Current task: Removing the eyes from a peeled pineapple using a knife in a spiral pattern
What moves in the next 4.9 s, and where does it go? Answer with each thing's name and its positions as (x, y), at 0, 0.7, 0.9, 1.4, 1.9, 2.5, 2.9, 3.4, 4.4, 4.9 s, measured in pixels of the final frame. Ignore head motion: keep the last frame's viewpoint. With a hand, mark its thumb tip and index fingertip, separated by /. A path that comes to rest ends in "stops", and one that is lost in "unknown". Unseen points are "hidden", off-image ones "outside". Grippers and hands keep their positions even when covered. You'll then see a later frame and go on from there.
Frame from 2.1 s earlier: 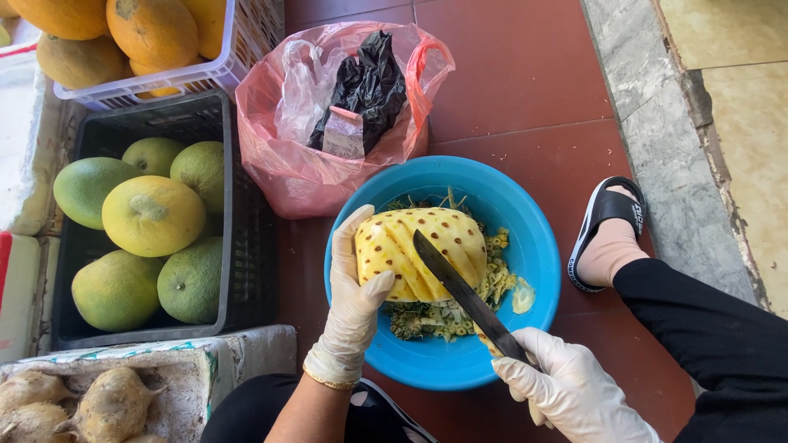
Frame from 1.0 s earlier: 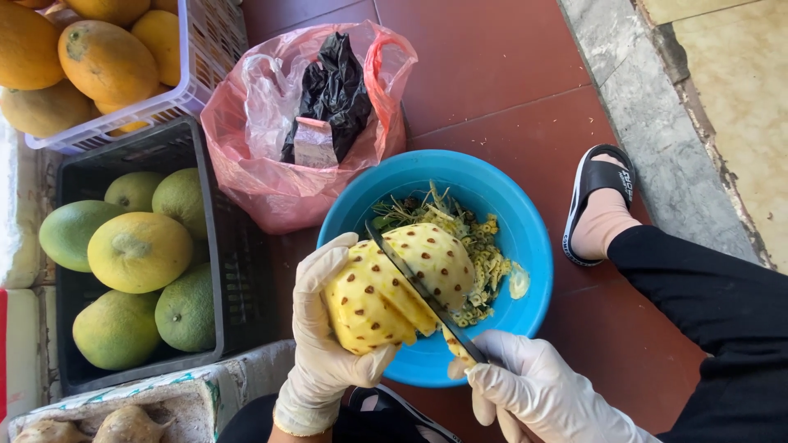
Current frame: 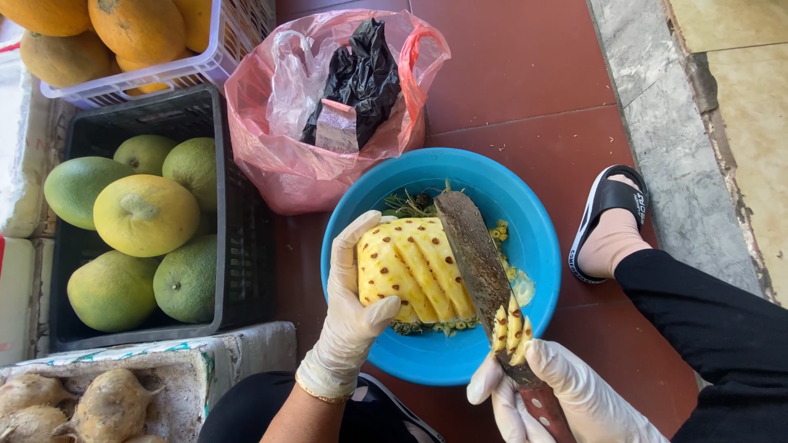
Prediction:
peeled yellow pineapple: (419, 271) (430, 287) (429, 289) (441, 293) (415, 253) (402, 245) (409, 245) (405, 249) (338, 225) (393, 273)
knife with wooden handle: (501, 310) (504, 313) (506, 313) (501, 306) (522, 294) (463, 321) (457, 304) (468, 296) (504, 298) (500, 250)
left hand: (394, 304)/(375, 220) (420, 333)/(398, 239) (422, 335)/(400, 241) (432, 333)/(414, 242) (383, 263)/(365, 214) (353, 251)/(352, 214) (370, 261)/(355, 216) (383, 260)/(353, 217) (292, 229)/(280, 204) (342, 272)/(333, 227)
right hand: (531, 339)/(491, 351) (531, 346)/(490, 347) (537, 344)/(491, 363) (524, 307)/(473, 370) (530, 302)/(494, 339) (470, 355)/(477, 349) (455, 337)/(463, 342) (472, 324)/(479, 333) (503, 284)/(489, 291) (530, 240)/(473, 288)

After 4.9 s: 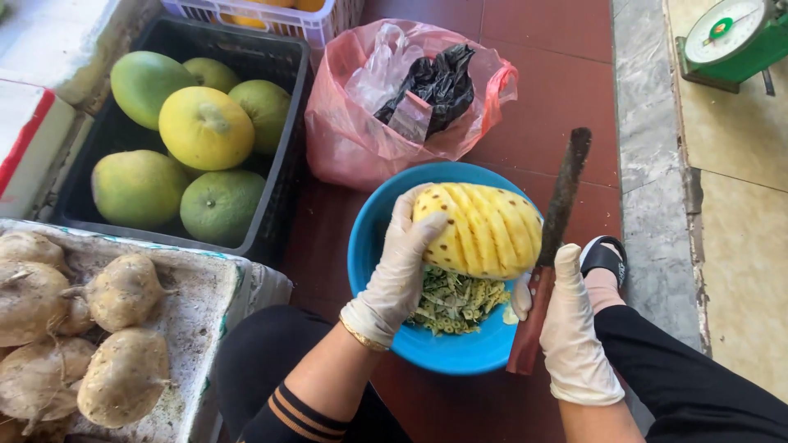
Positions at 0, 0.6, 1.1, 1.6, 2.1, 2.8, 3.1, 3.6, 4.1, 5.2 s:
peeled yellow pineapple: (477, 230) (481, 252) (460, 244) (461, 246) (463, 250) (484, 265) (482, 264) (475, 256) (477, 259) (484, 269)
knife with wooden handle: (549, 246) (539, 258) (486, 303) (479, 318) (477, 324) (468, 307) (469, 302) (507, 312) (493, 311) (497, 303)
left hand: (444, 213)/(429, 182) (400, 233)/(469, 221) (388, 229)/(445, 212) (392, 228)/(442, 214) (394, 232)/(440, 213) (421, 243)/(465, 218) (421, 237)/(464, 213) (416, 227)/(451, 215) (421, 225)/(457, 224) (437, 232)/(466, 228)
right hand: (580, 243)/(512, 274) (536, 258)/(527, 229) (493, 355)/(486, 323) (486, 350)/(488, 322) (483, 357)/(488, 323) (477, 338)/(457, 330) (474, 336)/(460, 318) (523, 358)/(473, 343) (511, 319)/(452, 344) (512, 316)/(454, 336)

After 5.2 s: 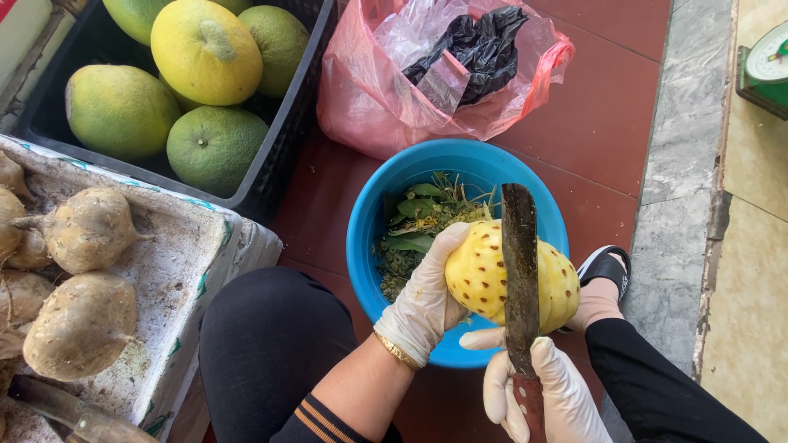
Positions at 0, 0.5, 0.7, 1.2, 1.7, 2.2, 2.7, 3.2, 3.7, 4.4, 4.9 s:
peeled yellow pineapple: (511, 274) (519, 274) (521, 270) (536, 276) (545, 287) (548, 282) (542, 267) (535, 258) stops
knife with wooden handle: (522, 317) (536, 315) (552, 316) (562, 320) (561, 324) (564, 319) (594, 318) (552, 323) (557, 319) (552, 338) (545, 326)
left hand: (464, 223)/(497, 223) (476, 236)/(509, 217) (480, 272)/(498, 198) (514, 308)/(514, 210) (520, 314)/(526, 228) (526, 314)/(528, 227) (524, 303)/(513, 214) (515, 296)/(503, 205) (524, 283)/(500, 200) (511, 298)/(499, 201) (516, 303)/(507, 207)
right hand: (543, 339)/(463, 342) (571, 323)/(474, 328) (595, 330)/(490, 349) (592, 329)/(560, 313) (589, 321)/(573, 297) (583, 306)/(569, 309) (618, 360)/(545, 365) (569, 354)/(523, 378) (563, 366)/(547, 369) (558, 382)/(579, 408) (555, 366)/(562, 402)

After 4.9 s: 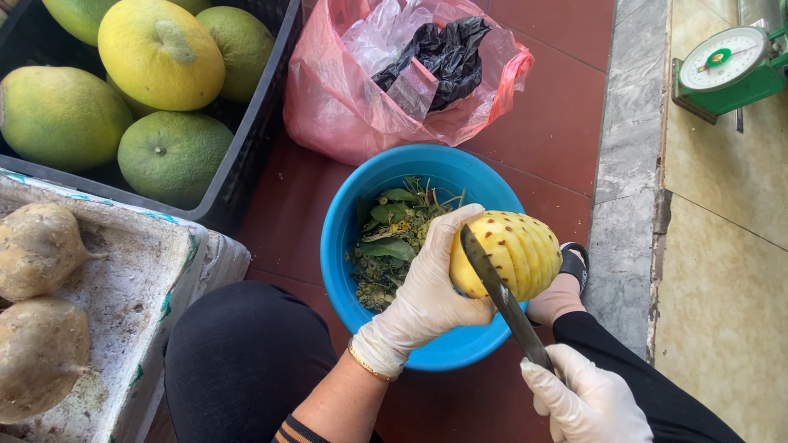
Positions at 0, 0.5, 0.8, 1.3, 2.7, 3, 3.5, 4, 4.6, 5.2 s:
peeled yellow pineapple: (504, 256) (501, 254) (500, 252) (504, 263) (501, 259) (512, 253) (500, 249) (506, 268) (493, 273) (410, 268)
knife with wooden handle: (517, 322) (514, 315) (544, 326) (545, 331) (609, 302) (542, 328) (559, 335) (543, 349) (518, 361) (515, 332)
left hand: (491, 303)/(479, 211) (492, 297)/(475, 210) (493, 298)/(474, 204) (487, 302)/(479, 209) (492, 298)/(474, 210) (482, 286)/(460, 196) (461, 267)/(445, 197) (473, 296)/(458, 204) (493, 292)/(474, 205) (410, 287)/(409, 233)
right hand: (528, 360)/(536, 393) (522, 352)/(533, 395) (568, 373)/(557, 297) (572, 351)/(525, 395) (624, 340)/(562, 350) (555, 372)/(542, 386) (575, 375)/(531, 380) (554, 392)/(544, 408) (538, 411)/(530, 421) (533, 374)/(527, 400)

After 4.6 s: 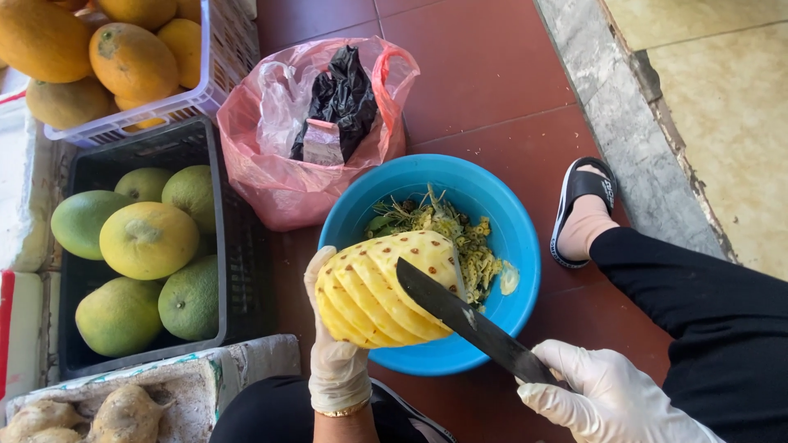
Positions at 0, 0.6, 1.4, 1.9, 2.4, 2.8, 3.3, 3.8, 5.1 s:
peeled yellow pineapple: (389, 289) (387, 295) (406, 287) (410, 286) (415, 276) (434, 278) (406, 261) (411, 278) (407, 290)
knife with wooden handle: (492, 340) (468, 317) (523, 318) (536, 307) (526, 310) (519, 296) (502, 318) (531, 302) (452, 311)
left hand: (377, 313)/(356, 236) (388, 313)/(376, 263) (394, 321)/(377, 271) (405, 328)/(387, 276) (393, 296)/(372, 234) (402, 299)/(378, 233) (380, 306)/(349, 224) (375, 304)/(367, 232) (371, 359)/(348, 269)
right hand: (523, 382)/(531, 392) (494, 351)/(508, 375) (559, 328)/(525, 401) (570, 318)/(536, 390) (555, 320)/(528, 395) (538, 284)/(511, 363) (531, 343)/(520, 381) (546, 285)/(512, 356) (477, 341)/(477, 367)

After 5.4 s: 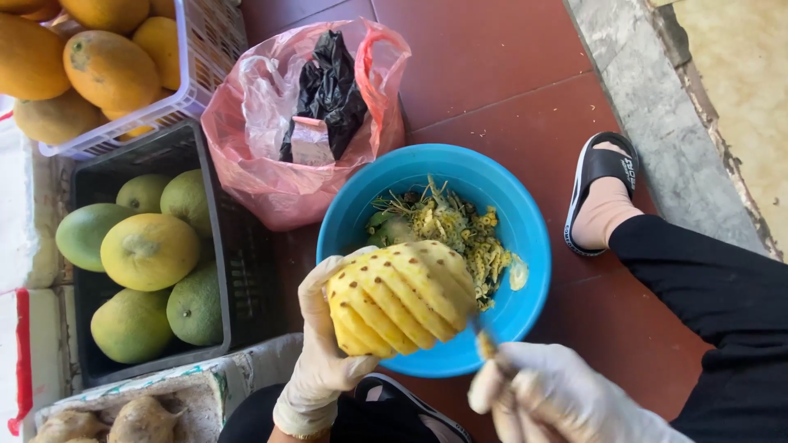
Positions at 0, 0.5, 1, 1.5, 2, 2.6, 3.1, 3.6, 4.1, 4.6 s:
peeled yellow pineapple: (400, 299) (384, 300) (398, 315) (392, 282) (415, 273) (407, 270) (386, 265) (392, 269) (388, 281) (403, 264)
knife with wooden handle: (486, 345) (499, 331) (489, 317) (554, 275) (478, 232) (489, 241) (443, 334) (445, 336) (432, 330) (442, 313)
left hand: (368, 364)/(338, 265) (357, 364)/(326, 264) (374, 378)/(352, 272) (354, 331)/(337, 241) (364, 321)/(347, 239) (328, 287)/(393, 237) (317, 285)/(365, 240) (321, 286)/(362, 241) (323, 297)/(362, 233) (332, 269)/(374, 226)
right hand: (522, 378)/(481, 373) (533, 344)/(500, 420) (515, 318)/(488, 407) (571, 305)/(517, 324) (479, 247)/(471, 267) (479, 246)/(472, 254) (457, 370)/(467, 356) (458, 372)/(470, 374) (443, 367)/(455, 382) (458, 343)/(438, 371)

